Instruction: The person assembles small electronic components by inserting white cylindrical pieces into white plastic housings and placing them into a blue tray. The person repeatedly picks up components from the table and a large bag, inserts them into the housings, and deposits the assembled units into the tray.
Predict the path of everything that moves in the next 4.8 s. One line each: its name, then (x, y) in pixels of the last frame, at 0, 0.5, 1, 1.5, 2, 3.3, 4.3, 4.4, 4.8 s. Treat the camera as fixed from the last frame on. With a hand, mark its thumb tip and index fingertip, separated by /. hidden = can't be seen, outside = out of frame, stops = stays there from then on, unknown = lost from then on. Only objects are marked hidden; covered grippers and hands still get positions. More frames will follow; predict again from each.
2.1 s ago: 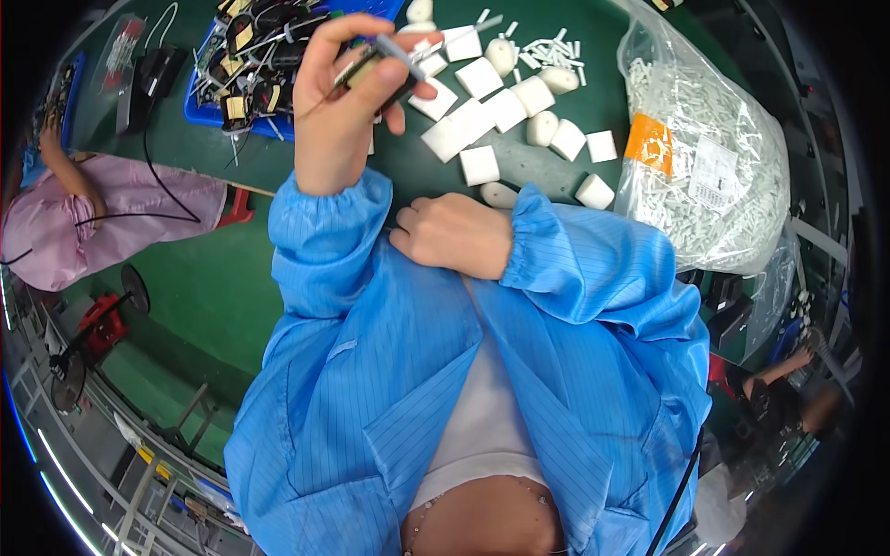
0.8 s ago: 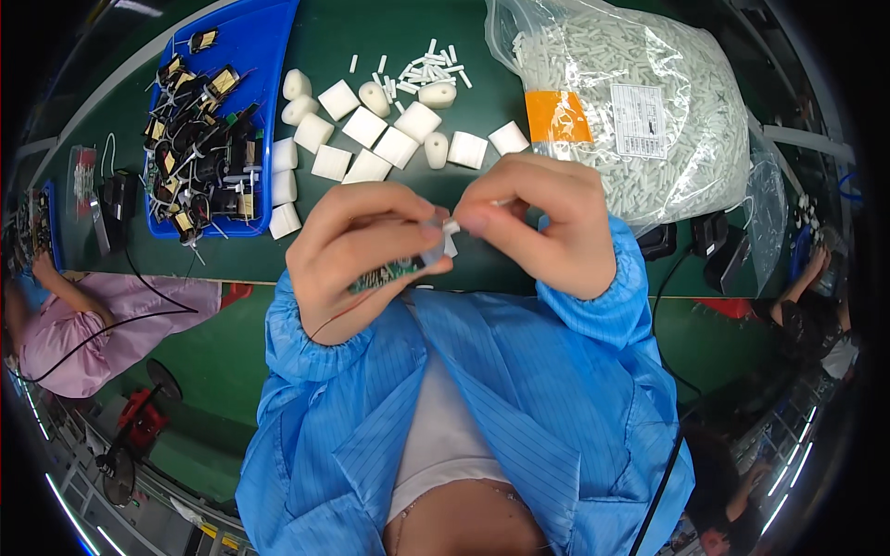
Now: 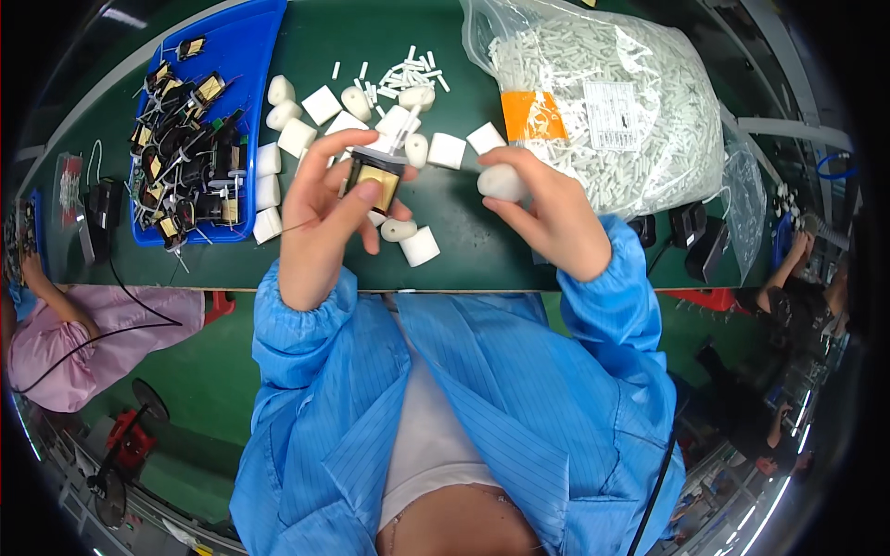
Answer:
black and gold component with gray cap and stem: (373, 178) (417, 166) (436, 148) (423, 166) (415, 195) outside outside outside hidden
small white tube: (400, 135) (431, 115) (462, 111) (459, 175) hidden hidden hidden hidden hidden
white foam block: (502, 182) (475, 175) (520, 143) (494, 154) (472, 183) outside outside outside hidden
black and gold component with gray cap and stem: hidden hidden hidden hidden hidden hidden (191, 31) (194, 138) (415, 243)
left hand: (374, 182)/(369, 136) (460, 202)/(408, 135) (393, 155)/(413, 128) (418, 204)/(414, 161) (424, 219)/(410, 169) outside (193, 15)/(158, 32) (179, 106)/(154, 123) (452, 259)/(433, 197)
right hand: (496, 207)/(486, 161) (474, 207)/(479, 127) (506, 180)/(509, 139) (506, 192)/(501, 150) (505, 214)/(496, 177) (522, 179)/(516, 166) (455, 79)/(449, 73) (453, 86)/(449, 76) (538, 175)/(531, 148)

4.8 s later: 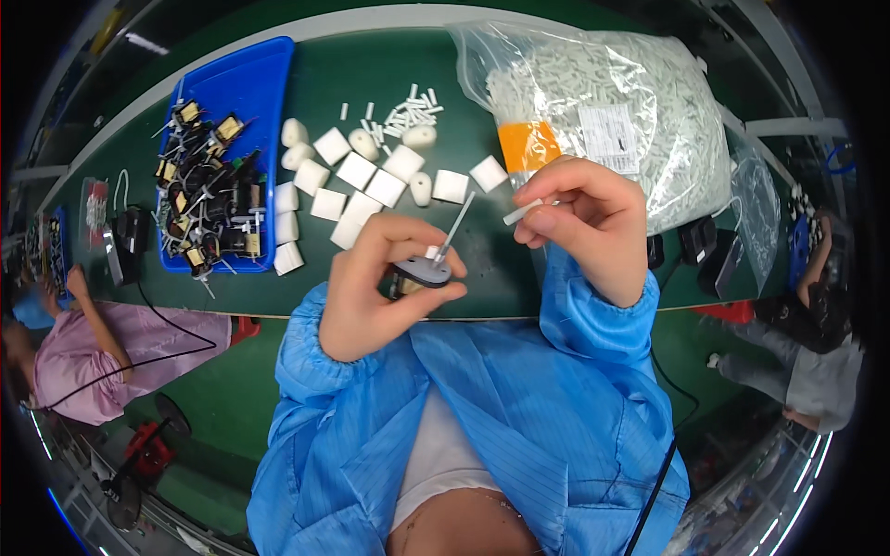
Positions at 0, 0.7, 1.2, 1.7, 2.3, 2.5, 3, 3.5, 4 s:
black and gold component with gray cap and stem: (417, 277) (404, 270) (432, 269) (371, 252) (374, 228) (388, 232) (320, 226) (406, 223) (426, 215)
small white tube: (523, 211) (526, 185) (475, 229) (398, 211) (386, 184) (405, 189) (325, 182) (416, 177) (449, 174)
white foam block: (488, 174) (488, 174) (488, 174) (488, 174) (493, 188) (490, 191) (491, 185) (493, 178) (493, 178)
white foam block: (449, 186) (449, 186) (449, 186) (449, 186) (449, 186) (449, 186) (442, 186) (444, 234) (497, 181)
left hand: (453, 290)/(432, 234) (447, 267)/(444, 221) (445, 261)/(451, 207) (398, 249)/(376, 208) (375, 229)/(380, 201) (396, 235)/(396, 204) (325, 224)/(328, 200) (431, 253)/(402, 195) (427, 224)/(426, 174)
right hand: (524, 212)/(517, 186) (529, 190)/(520, 166) (479, 222)/(483, 211) (496, 167)/(499, 143) (501, 196)/(497, 177) (501, 203)/(498, 179) (440, 205)/(455, 178) (463, 253)/(450, 211) (501, 210)/(509, 190)

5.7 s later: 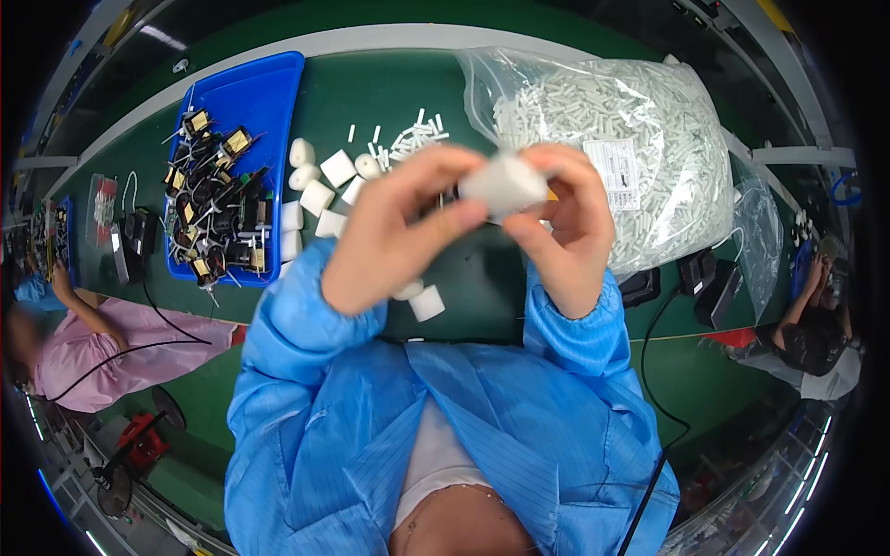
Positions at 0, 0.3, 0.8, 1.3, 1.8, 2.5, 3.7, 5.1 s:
black and gold component with gray cap and stem: (463, 190) outside (413, 8) (413, 8) (413, 8) (413, 8) hidden hidden
white foam block: (503, 186) outside outside outside outside hidden hidden hidden
black and gold component with gray cap and stem: hidden hidden hidden (205, 95) (303, 225) (410, 246) (393, 297) (400, 215)
small white tube: hidden hidden hidden hidden hidden (533, 180) (474, 263) (416, 164)
white foam block: (426, 162) (426, 162) (426, 162) (426, 162) (426, 162) (426, 162) (426, 162) (460, 198)
left hand: (481, 201)/(484, 155) outside (211, 89)/(213, 82) (195, 87)/(209, 78) (343, 258)/(325, 128) (363, 237)/(434, 210) (357, 285)/(419, 265) (402, 226)/(410, 180)
right hand: (509, 217)/(525, 175) (538, 208)/(533, 195) (529, 232)/(523, 221) (464, 153)/(458, 149) (443, 131)/(432, 124) (541, 188)/(546, 157) (486, 267)/(486, 242) (458, 222)/(466, 170)

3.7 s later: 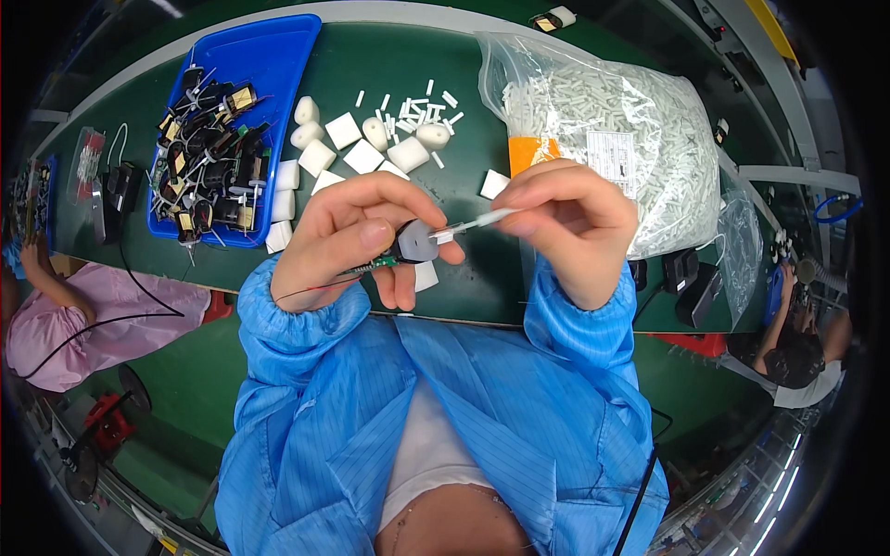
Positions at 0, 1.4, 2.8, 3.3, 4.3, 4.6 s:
black and gold component with gray cap and stem: (410, 243) (413, 167) (426, 230) (440, 232) (427, 206) (455, 157)
small white tube: (495, 215) (436, 123) hidden hidden hidden hidden
white foam block: (432, 135) (479, 158) (481, 190) (484, 224) (476, 208) (496, 148)
left hand: (380, 220)/(434, 218) (415, 181)/(426, 139) (459, 237)/(432, 184) (444, 253)/(462, 186) (454, 234)/(459, 167) (470, 162)/(471, 103)
right hand: (506, 221)/(510, 195) (471, 184)/(483, 135) (488, 217)/(506, 187) (486, 240)/(497, 188) (481, 230)/(491, 178) (507, 201)/(538, 122)

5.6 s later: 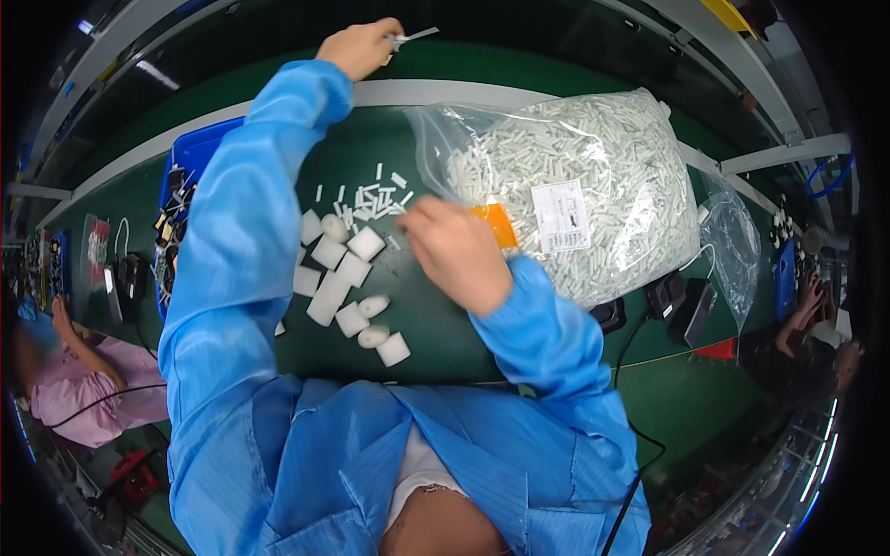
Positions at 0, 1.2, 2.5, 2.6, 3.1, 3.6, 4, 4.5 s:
black and gold component with gray cap and stem: (388, 44) (344, 298) (376, 299) (374, 305) (264, 307) (343, 304) (395, 292) (394, 303)
small white tube: hidden (415, 271) (400, 291) (392, 297) (286, 282) (362, 270) hidden hidden
white foam block: (392, 349) (392, 349) (392, 349) (392, 349) (392, 349) (421, 336) (433, 279) (422, 295)
left hand: (386, 44)/(398, 37) (358, 299)/(357, 284) (384, 311)/(370, 286) (381, 314)/(366, 292) (291, 303)/(280, 282) (345, 308)/(345, 280) (394, 308)/(385, 268) (405, 313)/(389, 254)
right hand: (422, 233)/(416, 228) (430, 267)/(424, 251) (407, 293)/(410, 282) (401, 300)/(409, 288) (397, 362)/(409, 321) (436, 343)/(438, 322) (459, 283)/(458, 261) (438, 301)/(438, 266)

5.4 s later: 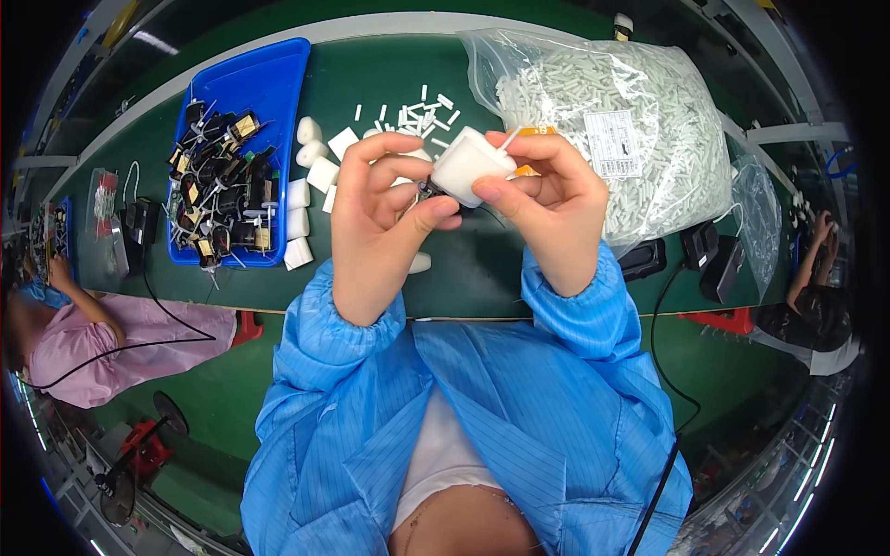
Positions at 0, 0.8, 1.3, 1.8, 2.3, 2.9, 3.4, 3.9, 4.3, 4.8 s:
black and gold component with gray cap and stem: (430, 192) outside outside outside outside outside outside outside hidden hidden
white foam block: (471, 167) outside outside outside outside outside hidden hidden hidden hidden
black and gold component with gray cap and stem: hidden hidden hidden (205, 78) (303, 126) (406, 200) (433, 212) (297, 231) (353, 215) (424, 196)
small white tube: hidden hidden hidden hidden (458, 131) (544, 155) (471, 197) (318, 204) (371, 182) (465, 169)
white foam block: (418, 226) (418, 226) (418, 226) (418, 226) (418, 226) (418, 226) (418, 226) (418, 226) (433, 208) (509, 177)
left hand: (455, 202)/(418, 140) outside (252, 52)/(261, 47) (212, 78)/(197, 84) (330, 128)/(328, 105) (453, 219)/(434, 185) (458, 231)/(440, 185) (324, 220)/(316, 205) (380, 226)/(363, 192) (455, 220)/(434, 168)
right hand: (478, 187)/(491, 143) (548, 167)/(543, 152) (522, 212)/(516, 200) (465, 155)/(460, 149) (472, 137)/(462, 116) (552, 163)/(548, 132) (483, 192)/(486, 181) (438, 236)/(414, 213) (444, 224)/(438, 196) (514, 199)/(514, 169)

